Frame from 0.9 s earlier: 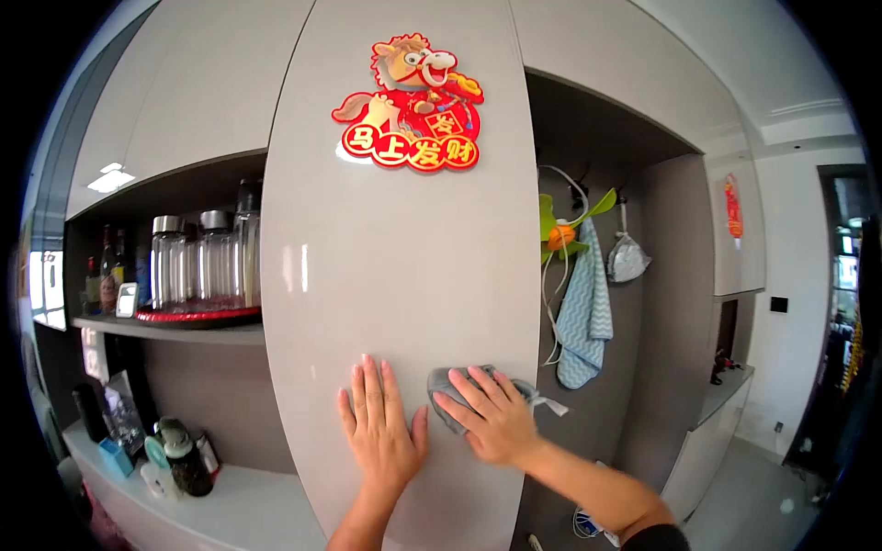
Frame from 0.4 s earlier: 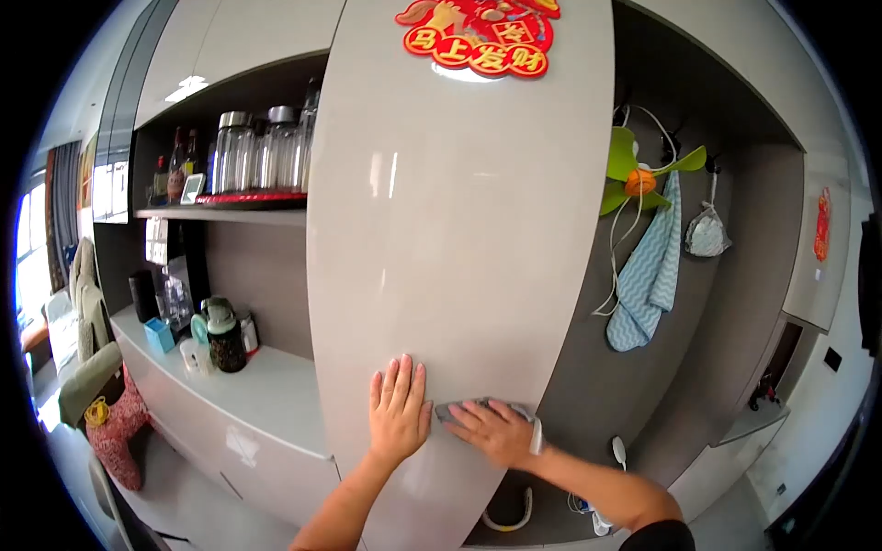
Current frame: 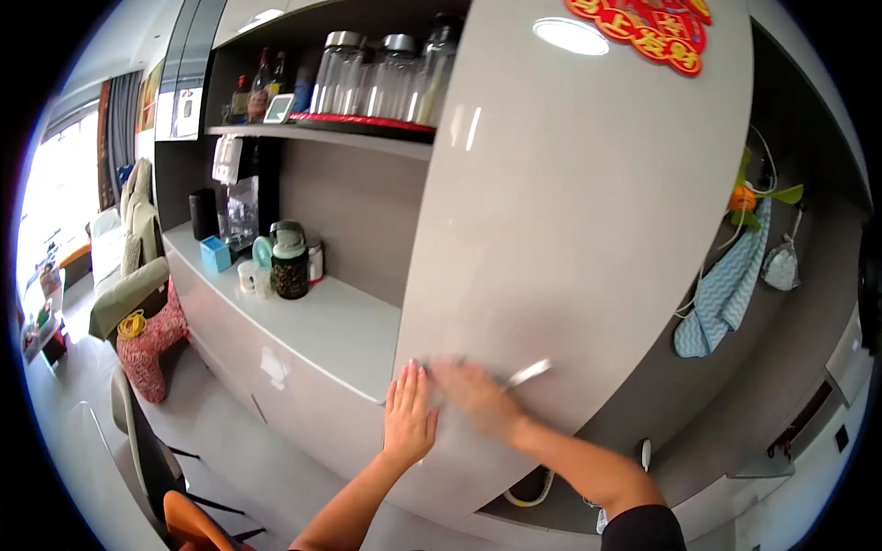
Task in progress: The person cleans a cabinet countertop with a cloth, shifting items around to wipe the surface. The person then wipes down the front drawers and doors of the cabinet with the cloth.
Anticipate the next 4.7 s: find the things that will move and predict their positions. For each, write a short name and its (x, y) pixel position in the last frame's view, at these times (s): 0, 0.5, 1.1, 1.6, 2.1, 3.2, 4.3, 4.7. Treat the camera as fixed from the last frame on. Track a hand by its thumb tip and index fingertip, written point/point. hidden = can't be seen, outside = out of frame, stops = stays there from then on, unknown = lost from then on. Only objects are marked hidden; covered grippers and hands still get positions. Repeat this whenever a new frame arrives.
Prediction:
gray cleaning cloth: (475, 382) (422, 394) (414, 420) (458, 384) (542, 357) (429, 452) (415, 483) (447, 483)
left hand: (434, 409)/(421, 371) (391, 431)/(370, 397) (428, 419)/(388, 403) (487, 388)/(472, 363) (570, 377)/(569, 342) (451, 453)/(428, 438) (425, 477)/(407, 470) (460, 487)/(450, 475)
right hand: (465, 393)/(440, 372) (413, 411)/(392, 393) (480, 460)/(465, 439) (587, 429)/(577, 428) (614, 415)/(615, 409) (502, 467)/(497, 456) (466, 498)/(463, 501) (501, 496)/(500, 497)

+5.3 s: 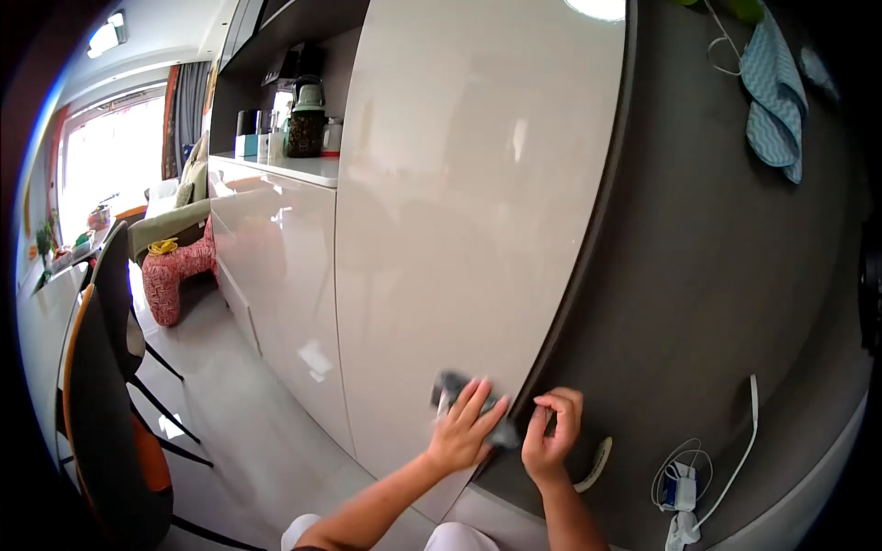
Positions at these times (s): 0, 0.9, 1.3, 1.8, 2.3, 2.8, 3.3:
gray cleaning cloth: (473, 409) (379, 427) (352, 410) (362, 424) (339, 441) (377, 463) (376, 467)
left hand: (494, 437)/(506, 399) (402, 434)/(376, 404) (362, 409)/(340, 394) (364, 417)/(347, 401) (321, 452)/(341, 435) (333, 490)/(339, 488) (324, 500)/(329, 499)
right hand: (542, 405)/(540, 400) (433, 448)/(424, 443) (423, 448)/(411, 446) (400, 451)/(389, 437) (345, 445)/(330, 436) (384, 476)/(373, 467) (383, 482)/(374, 473)

